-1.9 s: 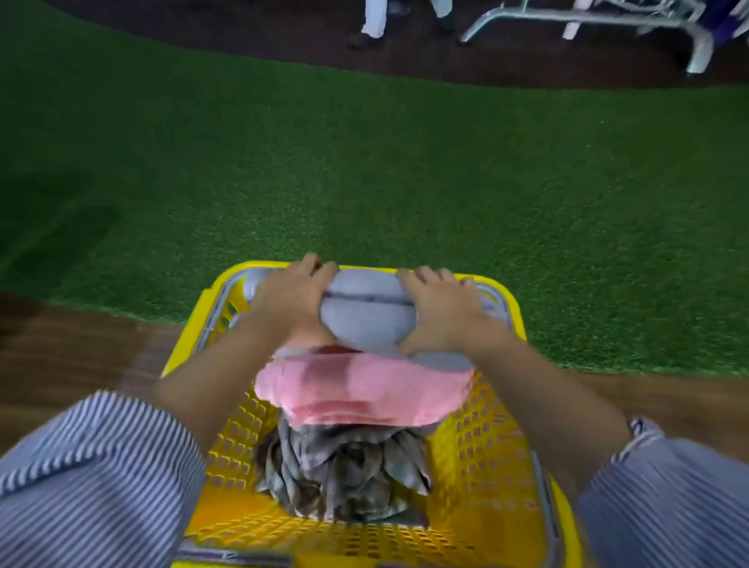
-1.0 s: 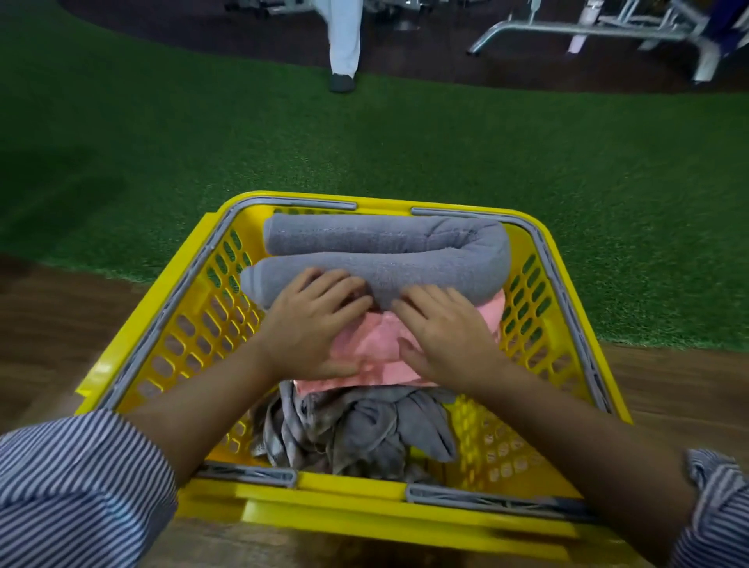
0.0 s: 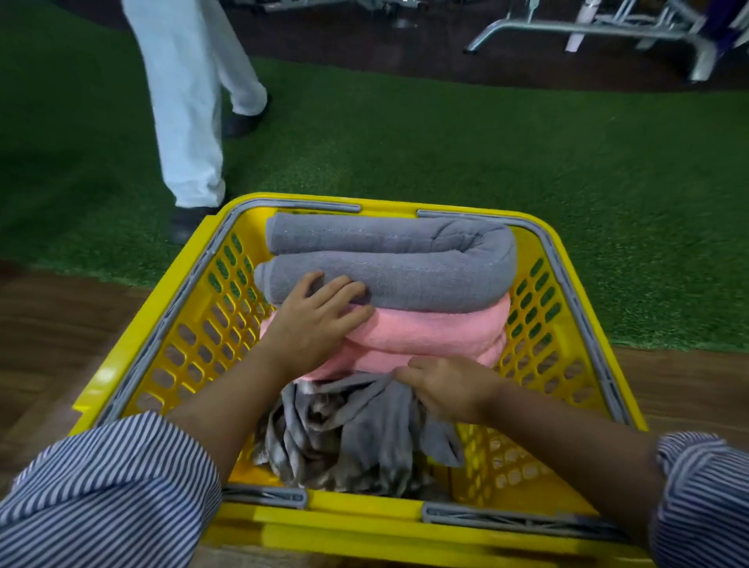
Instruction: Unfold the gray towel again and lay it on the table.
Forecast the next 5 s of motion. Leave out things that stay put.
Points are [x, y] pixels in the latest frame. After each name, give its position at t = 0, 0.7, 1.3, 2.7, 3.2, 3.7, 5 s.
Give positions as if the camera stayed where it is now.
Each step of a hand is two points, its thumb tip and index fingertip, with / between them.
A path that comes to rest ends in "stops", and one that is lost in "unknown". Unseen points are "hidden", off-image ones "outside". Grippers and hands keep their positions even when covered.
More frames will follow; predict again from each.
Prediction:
large gray towel with white tag: [357, 431] [409, 361] hidden hidden hidden hidden hidden
left hand: [341, 323]/[362, 304] [349, 350]/[353, 321] unknown
right hand: [413, 384]/[396, 369] [492, 242]/[486, 254] unknown

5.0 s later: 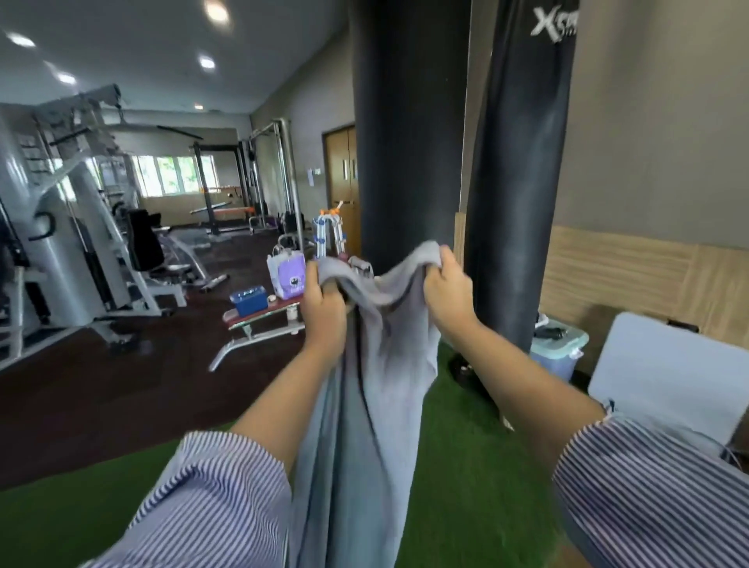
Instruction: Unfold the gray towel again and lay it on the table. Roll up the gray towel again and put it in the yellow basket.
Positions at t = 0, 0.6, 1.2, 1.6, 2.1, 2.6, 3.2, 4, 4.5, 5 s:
large gray towel with white tag: [365, 404] [391, 406] outside outside [545, 513] outside outside hidden hidden hidden
left hand: [329, 272]/[334, 245] [303, 358]/[312, 341] outside outside [468, 480]/[468, 490] outside unknown
right hand: [436, 257]/[425, 261] [526, 328]/[519, 325] [723, 504]/[710, 497] [670, 497]/[661, 499] [710, 414]/[701, 421] outside outside unknown

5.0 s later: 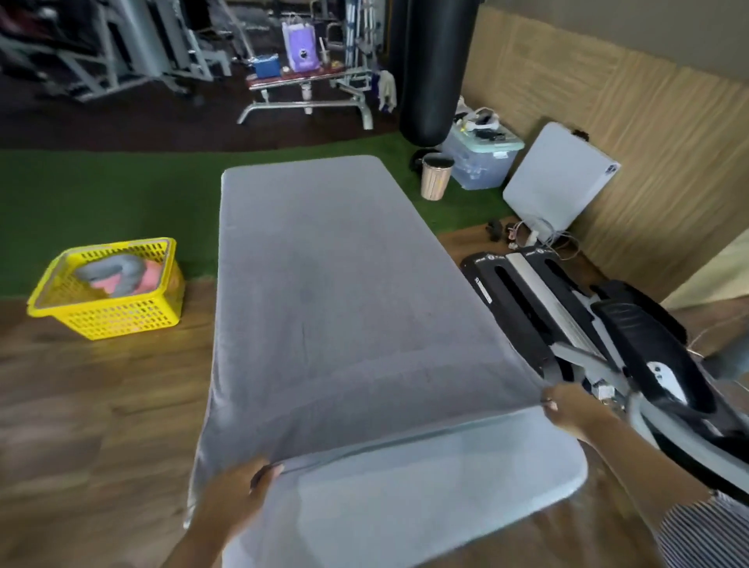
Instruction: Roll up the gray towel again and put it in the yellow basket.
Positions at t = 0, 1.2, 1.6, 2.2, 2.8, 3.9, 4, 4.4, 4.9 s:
large gray towel with white tag: [339, 316] [361, 327] [365, 318] stops
left hand: [275, 468]/[264, 483] outside/[274, 565] outside outside/[268, 551] outside/[268, 566] outside/[247, 559] outside/[246, 561] outside/[259, 549] outside/[250, 566]
right hand: [552, 403]/[543, 403] [575, 454]/[568, 457] [578, 460]/[577, 466] [573, 465]/[564, 460] [575, 460]/[564, 461] [573, 467]/[558, 455] [572, 464]/[560, 454] [570, 467]/[559, 458] [560, 459]/[558, 454]

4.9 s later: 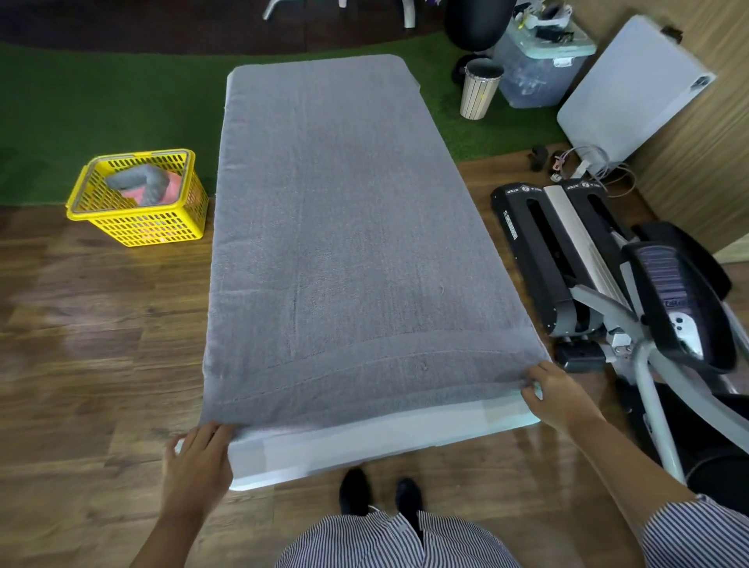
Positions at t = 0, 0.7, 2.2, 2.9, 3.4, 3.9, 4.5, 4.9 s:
left hand: [213, 454]/[226, 438] [217, 458]/[238, 430] [228, 435]/[227, 431] [218, 442]/[223, 441] [219, 442]/[220, 425] [203, 441]/[210, 428] [224, 445]/[246, 417] [242, 433]/[258, 410]

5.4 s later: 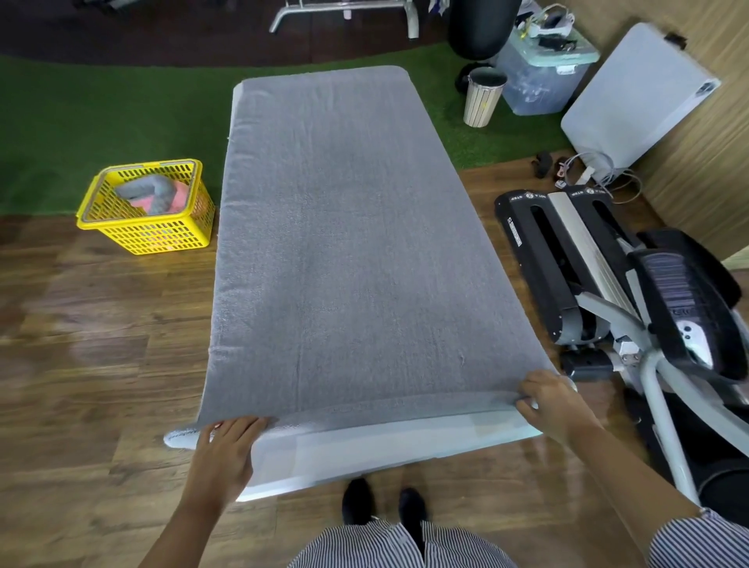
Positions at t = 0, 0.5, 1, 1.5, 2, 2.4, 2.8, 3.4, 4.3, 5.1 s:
left hand: [237, 445]/[262, 420] [240, 439]/[245, 424] [230, 436]/[229, 428] [225, 441]/[229, 434] [216, 439]/[223, 426] [227, 432]/[230, 436] [231, 426]/[242, 412] [243, 428]/[243, 431] [224, 434]/[230, 429] [236, 429]/[238, 425]
right hand: [525, 399]/[533, 411] [538, 414]/[523, 389] [545, 406]/[531, 392] [538, 404]/[525, 391] [541, 398]/[530, 388] [540, 395]/[528, 386] [542, 393]/[528, 380] [526, 402]/[522, 396] [511, 390]/[508, 388] [524, 400]/[518, 390]

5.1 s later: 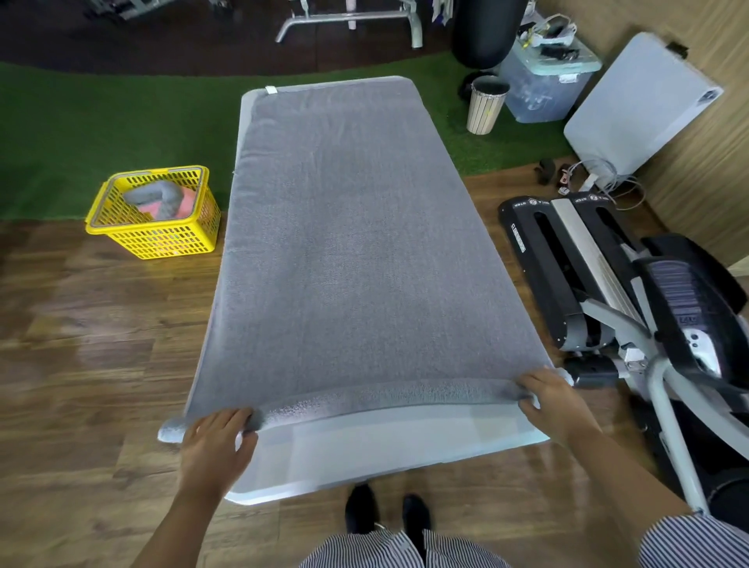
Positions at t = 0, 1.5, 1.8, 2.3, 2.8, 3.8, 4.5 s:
right hand: [530, 406]/[524, 395] [528, 404]/[516, 389] [525, 403]/[520, 397] [519, 402]/[509, 382] [522, 391]/[515, 380] [524, 386]/[513, 369] [518, 385]/[511, 379]

